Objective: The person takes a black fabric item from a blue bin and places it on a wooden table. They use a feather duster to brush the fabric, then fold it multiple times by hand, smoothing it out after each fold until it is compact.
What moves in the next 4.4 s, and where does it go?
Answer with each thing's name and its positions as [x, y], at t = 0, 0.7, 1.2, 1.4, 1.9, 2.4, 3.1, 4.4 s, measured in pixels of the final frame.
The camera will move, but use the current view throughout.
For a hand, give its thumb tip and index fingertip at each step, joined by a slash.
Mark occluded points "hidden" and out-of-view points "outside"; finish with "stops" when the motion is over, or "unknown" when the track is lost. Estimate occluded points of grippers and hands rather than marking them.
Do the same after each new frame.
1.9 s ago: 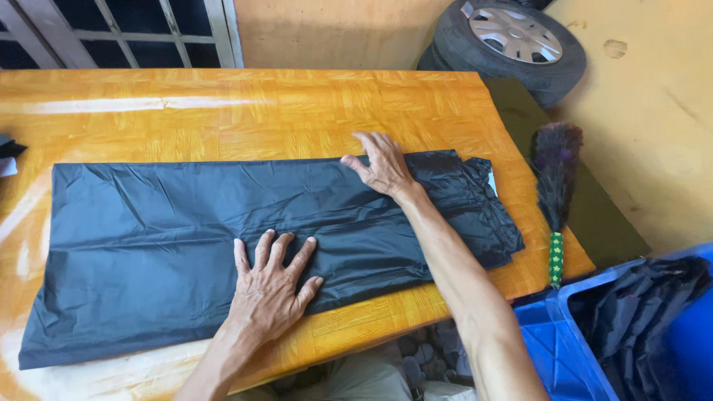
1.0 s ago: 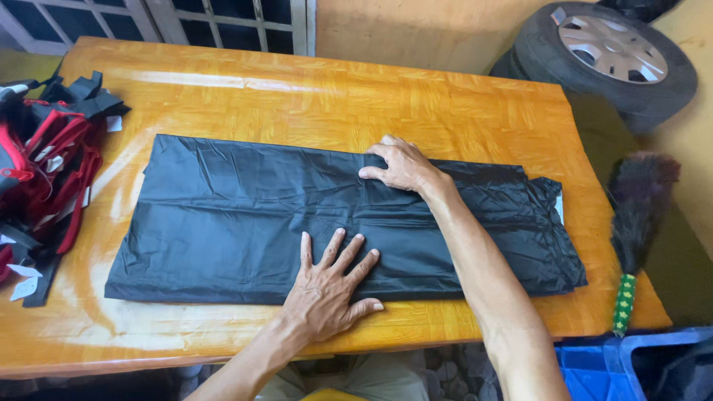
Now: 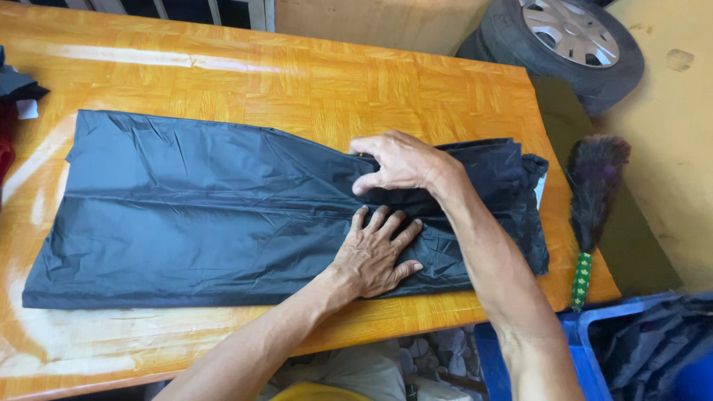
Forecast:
black fabric garment: [290, 217] [295, 217] [300, 225] [309, 227] [310, 219] [307, 222] [309, 252] [308, 241]
left hand: [420, 272]/[418, 230] [419, 274]/[420, 223] [420, 276]/[416, 231] [407, 281]/[394, 237] [356, 292]/[338, 239] [355, 297]/[337, 241] [352, 294]/[331, 267] [238, 273]/[218, 236]
right hand: [360, 189]/[350, 163] [382, 177]/[376, 154] [361, 195]/[363, 187] [361, 192]/[366, 187] [364, 174]/[366, 161] [342, 167]/[340, 162] [346, 285]/[341, 285] [348, 272]/[345, 278]

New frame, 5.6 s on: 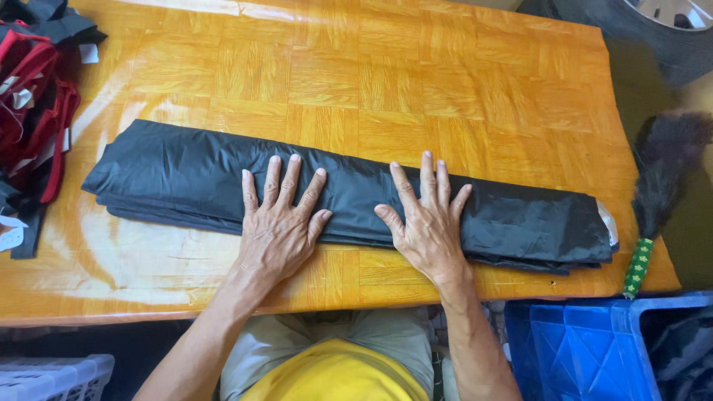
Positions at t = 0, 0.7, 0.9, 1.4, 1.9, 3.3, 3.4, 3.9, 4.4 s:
black fabric garment: [351, 200] [337, 198] [329, 198] [325, 197] [323, 198] [339, 197] [338, 197] [344, 200] [351, 202]
left hand: [330, 217]/[325, 179] [394, 245]/[393, 184] [394, 255]/[391, 186] [394, 251]/[388, 179] [395, 251]/[386, 179] [320, 207]/[294, 163] [313, 205]/[291, 164] [268, 179]/[239, 178] [249, 185]/[237, 148]
right hand: [379, 212]/[396, 174] [378, 222]/[397, 180] [403, 225]/[426, 183] [432, 216]/[450, 174] [493, 199]/[526, 175] [344, 182]/[361, 162] [323, 179]/[333, 153] [297, 205]/[312, 158] [250, 198]/[260, 155]

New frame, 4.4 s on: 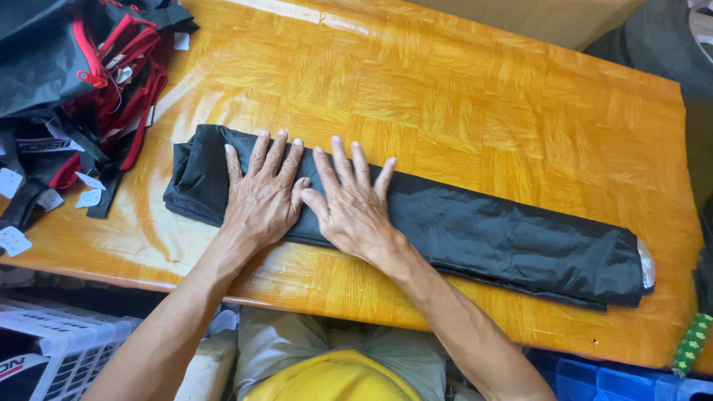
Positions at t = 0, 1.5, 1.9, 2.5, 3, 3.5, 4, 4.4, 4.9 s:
black fabric garment: [401, 219] [401, 221] [398, 216] [370, 201] [361, 198] [378, 201] [382, 204] [373, 201] [381, 204]
left hand: [306, 186]/[300, 149] [284, 200]/[261, 136] [290, 214]/[269, 143] [369, 217]/[360, 167] [388, 236]/[372, 169] [457, 258]/[459, 196] [457, 260]/[460, 197] [375, 198]/[362, 154] [287, 146]/[221, 113]
right hand: [307, 199]/[322, 159] [279, 216]/[299, 161] [344, 233]/[374, 176] [350, 221]/[377, 167] [435, 229]/[471, 184] [468, 218]/[482, 188] [534, 231]/[562, 208] [526, 232]/[561, 208] [523, 236]/[562, 209]

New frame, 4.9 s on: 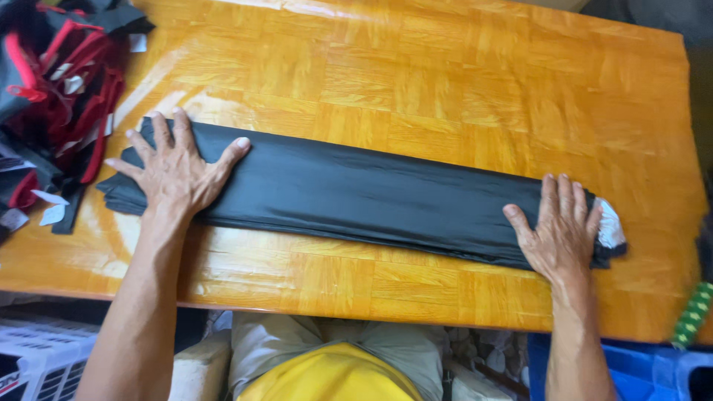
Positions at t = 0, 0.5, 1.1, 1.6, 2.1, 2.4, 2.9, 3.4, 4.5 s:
black fabric garment: [354, 195] [341, 196] [360, 202] [360, 198] [358, 197] [326, 190] stops
left hand: [246, 144]/[179, 115] [484, 240]/[500, 184] [511, 249]/[521, 201] [517, 243]/[531, 200] [512, 244]/[529, 205] [512, 231]/[528, 200] [496, 194]/[503, 173] [497, 178]/[510, 171] [497, 169]/[513, 170]
right hand: [509, 216]/[550, 184] [508, 216]/[553, 185] [662, 292]/[655, 282] [607, 265]/[587, 260] [532, 231]/[567, 231] [528, 251]/[536, 226] [507, 260]/[520, 202] [476, 202]/[507, 173] [445, 214]/[505, 168]

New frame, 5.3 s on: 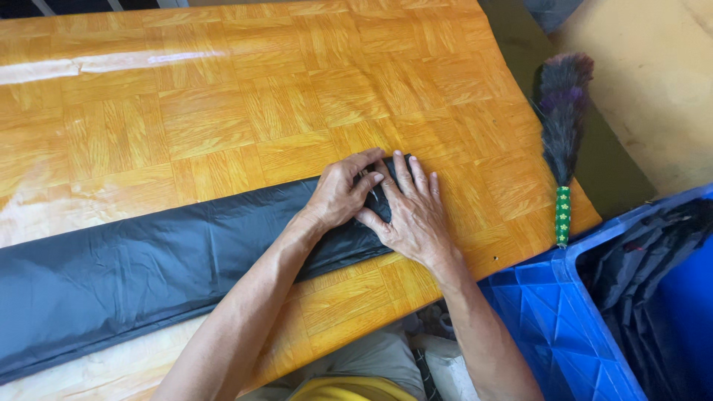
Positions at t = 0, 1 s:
left hand: [380, 182]/[385, 161] [381, 187]/[392, 175]
right hand: [360, 222]/[379, 171] [381, 194]/[396, 167]

